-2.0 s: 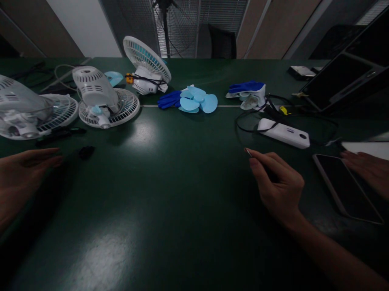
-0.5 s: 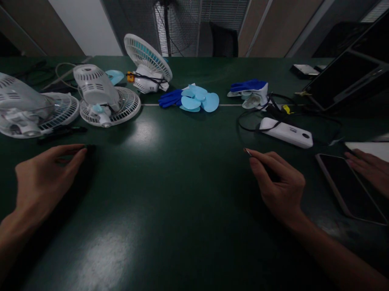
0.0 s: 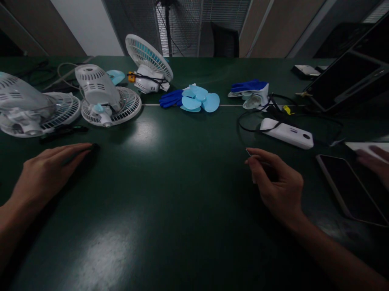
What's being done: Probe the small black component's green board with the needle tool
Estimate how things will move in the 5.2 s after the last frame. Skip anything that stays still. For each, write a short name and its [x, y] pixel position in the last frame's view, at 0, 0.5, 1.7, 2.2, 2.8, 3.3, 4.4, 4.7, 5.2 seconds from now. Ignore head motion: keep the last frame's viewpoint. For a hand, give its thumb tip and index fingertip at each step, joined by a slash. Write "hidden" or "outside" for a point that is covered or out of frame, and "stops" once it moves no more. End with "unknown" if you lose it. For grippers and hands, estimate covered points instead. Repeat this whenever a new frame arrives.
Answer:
small black component with green board: [94, 148] hidden [87, 148] [118, 152] [196, 197] [196, 196] [193, 199] [192, 200] [160, 184]
needle tool with black handle: [252, 157] [246, 159] [247, 163] [242, 164] [229, 188] [224, 199] [224, 204] [220, 211] [227, 189]
right hand: [249, 162]/[248, 152] [245, 165]/[250, 178] [245, 168]/[254, 182] [240, 171]/[248, 184] [224, 193]/[216, 183] [223, 203]/[216, 200] [219, 206]/[212, 205] [214, 216]/[206, 211] [224, 192]/[218, 188]

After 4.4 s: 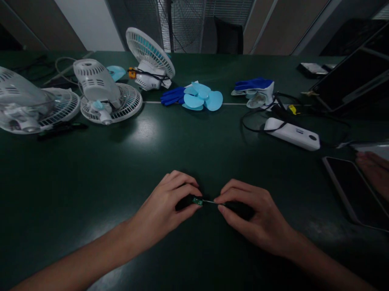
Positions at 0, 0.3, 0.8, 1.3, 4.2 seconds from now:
small black component with green board: [194, 200] [193, 202] [161, 184] [108, 146] [105, 148]
needle tool with black handle: [227, 207] [224, 214] [231, 192] [230, 192] [228, 191]
left hand: [198, 205]/[203, 199] [199, 206]/[204, 200] [150, 189]/[160, 180] [105, 154]/[104, 145] [98, 154]/[95, 145]
right hand: [222, 209]/[215, 208] [217, 219]/[209, 215] [228, 195]/[222, 190] stops

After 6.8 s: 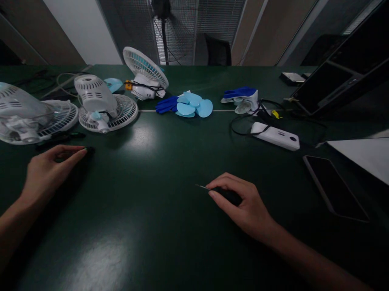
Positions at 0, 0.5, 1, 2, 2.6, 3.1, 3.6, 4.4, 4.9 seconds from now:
small black component with green board: [89, 150] [193, 198] [190, 196] [145, 179] [103, 155] stops
left hand: [90, 154]/[84, 151] [197, 206]/[201, 202] [192, 202]/[197, 198] [133, 189]/[143, 180] [97, 168]/[97, 152] unknown
right hand: [213, 194]/[208, 190] [217, 201]/[211, 200] [216, 202]/[210, 203] [216, 190]/[212, 189] [216, 191]/[211, 191] stops

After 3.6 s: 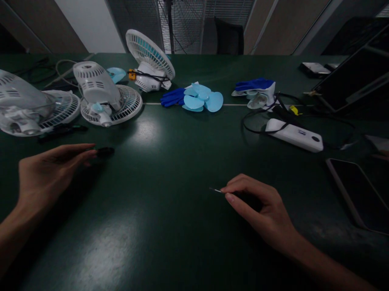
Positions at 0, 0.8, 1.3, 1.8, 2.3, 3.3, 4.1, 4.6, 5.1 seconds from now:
small black component with green board: [106, 152] [109, 153] [106, 153] [104, 153] [118, 155] [198, 202] [115, 160] [110, 162] [110, 162]
needle tool with black handle: [229, 194] [228, 194] [228, 195] [228, 195] [229, 196] [225, 207] [237, 184] stops
left hand: [96, 153]/[92, 146] [108, 156]/[105, 149] [106, 153]/[101, 150] [103, 158]/[101, 151] [117, 164]/[120, 153] [199, 208]/[205, 203] [115, 170]/[116, 160] unknown
right hand: [229, 196]/[223, 196] [228, 197]/[223, 196] [227, 197]/[222, 197] [228, 198]/[222, 196] [229, 197]/[223, 198] [224, 212]/[216, 209] [238, 188]/[233, 187] stops

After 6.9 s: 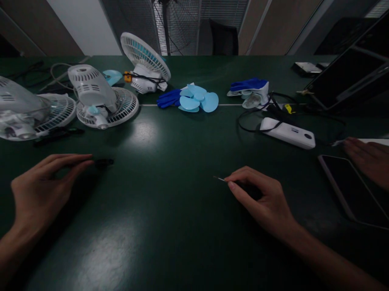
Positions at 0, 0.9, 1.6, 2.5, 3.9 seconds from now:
small black component with green board: [105, 162] [105, 162] [105, 164] [200, 202] [193, 205]
needle tool with black handle: [232, 183] [231, 182] [232, 183] [229, 202] [231, 201]
right hand: [231, 184]/[226, 182] [231, 185]/[226, 183] [231, 185]/[226, 183] [228, 205]/[222, 204] [223, 204]/[220, 205]

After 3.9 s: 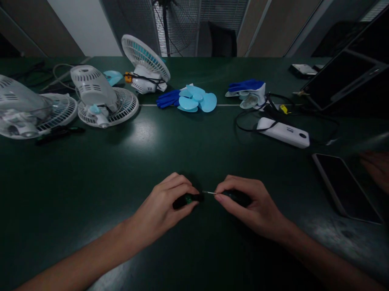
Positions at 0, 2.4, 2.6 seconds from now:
small black component with green board: [191, 198] [104, 150] [107, 149]

